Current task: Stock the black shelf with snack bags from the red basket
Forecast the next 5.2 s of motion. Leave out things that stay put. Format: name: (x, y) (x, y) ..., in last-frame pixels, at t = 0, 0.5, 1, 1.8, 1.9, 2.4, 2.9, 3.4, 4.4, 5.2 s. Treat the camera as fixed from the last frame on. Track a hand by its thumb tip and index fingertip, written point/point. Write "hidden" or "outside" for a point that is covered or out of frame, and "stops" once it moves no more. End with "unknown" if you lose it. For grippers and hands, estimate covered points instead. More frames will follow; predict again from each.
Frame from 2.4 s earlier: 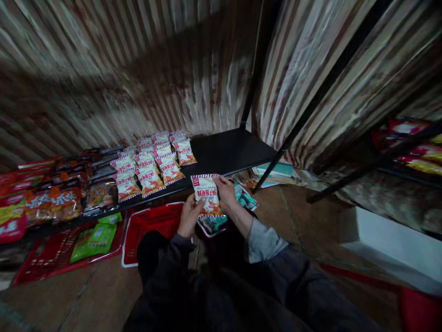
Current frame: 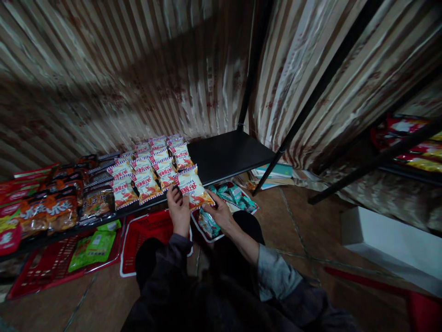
white and orange snack bag with striped edges: (194, 189) (194, 191) (192, 195) (193, 200) (194, 200) (193, 202) (194, 199) (195, 197) (211, 188) (200, 174)
left hand: (187, 194)/(174, 185) (186, 190)/(183, 182) unknown
right hand: (203, 204)/(202, 191) (208, 212)/(200, 195) (206, 219)/(195, 205) (210, 205)/(212, 205) (211, 206)/(212, 205) (212, 208)/(212, 205) (212, 206)/(214, 199) (204, 222)/(201, 203) (221, 201)/(222, 188) (207, 180)/(207, 175)

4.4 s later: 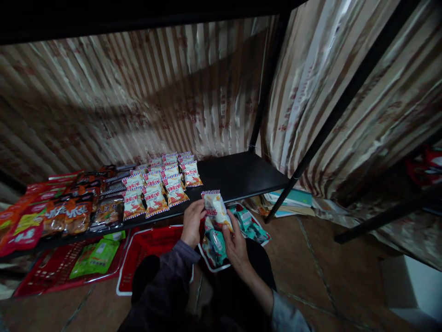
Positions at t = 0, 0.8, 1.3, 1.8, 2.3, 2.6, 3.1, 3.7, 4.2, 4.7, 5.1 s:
white and orange snack bag with striped edges: (215, 209) (206, 194) (200, 182) (196, 181) (195, 182) stops
left hand: (203, 202)/(204, 201) (203, 207)/(197, 200) (198, 199)/(193, 188) (198, 198)/(195, 187) (199, 199)/(196, 189) (200, 198)/(197, 188) (199, 200)/(196, 189) (191, 207)/(193, 194) (185, 203)/(185, 192) stops
right hand: (225, 225)/(227, 211) (213, 201)/(213, 195) (207, 189)/(207, 183) (204, 188)/(203, 183) (205, 189)/(202, 180) (203, 187)/(203, 176) (203, 188)/(202, 177) (199, 188)/(202, 175) stops

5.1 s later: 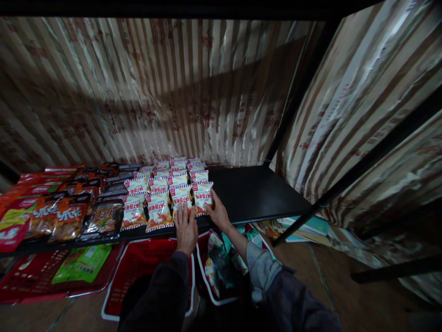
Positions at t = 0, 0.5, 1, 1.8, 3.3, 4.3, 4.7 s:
left hand: (193, 221)/(194, 207) (191, 221)/(194, 208) (190, 222)/(194, 209) (197, 219)/(201, 207) (202, 217)/(205, 204) stops
right hand: (206, 204)/(211, 189) (208, 205)/(211, 189) (211, 205)/(212, 189) (212, 206)/(213, 190) (207, 190)/(215, 181) (215, 186)/(211, 186) (210, 188)/(209, 187)

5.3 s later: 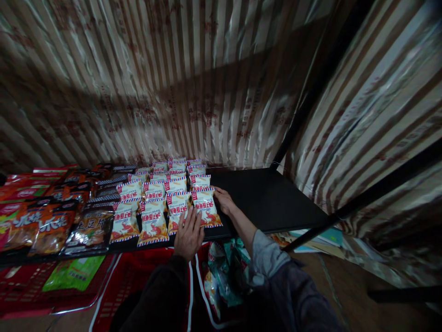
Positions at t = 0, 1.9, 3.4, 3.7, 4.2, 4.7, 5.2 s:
right hand: (209, 190)/(208, 187) (207, 193)/(207, 188) (207, 200)/(216, 186) (203, 202)/(211, 187) (202, 200)/(217, 185) stops

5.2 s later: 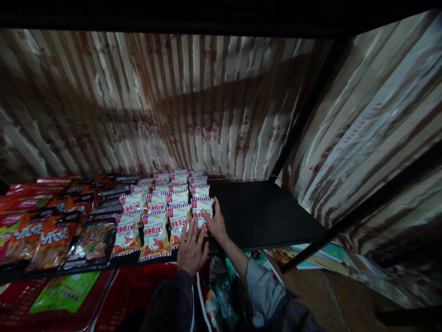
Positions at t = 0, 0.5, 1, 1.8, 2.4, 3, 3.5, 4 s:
left hand: (207, 243)/(206, 225) (208, 243)/(206, 224) (208, 243)/(205, 223) (206, 243)/(202, 223) (204, 244)/(201, 225) (188, 245)/(184, 227) (181, 241)/(183, 225) (182, 239)/(183, 223)
right hand: (204, 210)/(215, 198) (203, 210)/(214, 197) (202, 212)/(214, 197) (203, 213)/(213, 199) (207, 223)/(213, 207) (196, 237)/(195, 219) (185, 241)/(184, 223) (185, 240)/(184, 224)

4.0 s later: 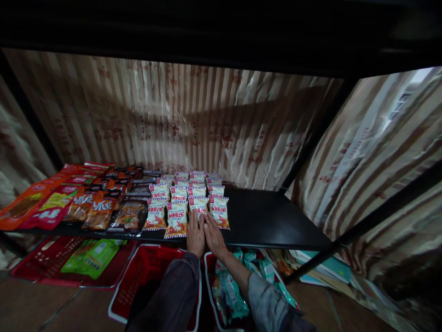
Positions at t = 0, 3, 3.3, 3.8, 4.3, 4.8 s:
left hand: (200, 226)/(202, 213) (183, 230)/(179, 218) (176, 223)/(168, 210) (162, 211)/(152, 202) (163, 211)/(153, 202) (173, 221)/(171, 208)
right hand: (204, 226)/(203, 215) (184, 238)/(186, 222) (211, 224)/(219, 209) (207, 219)/(216, 206) (208, 220)/(214, 207) (205, 222)/(209, 208)

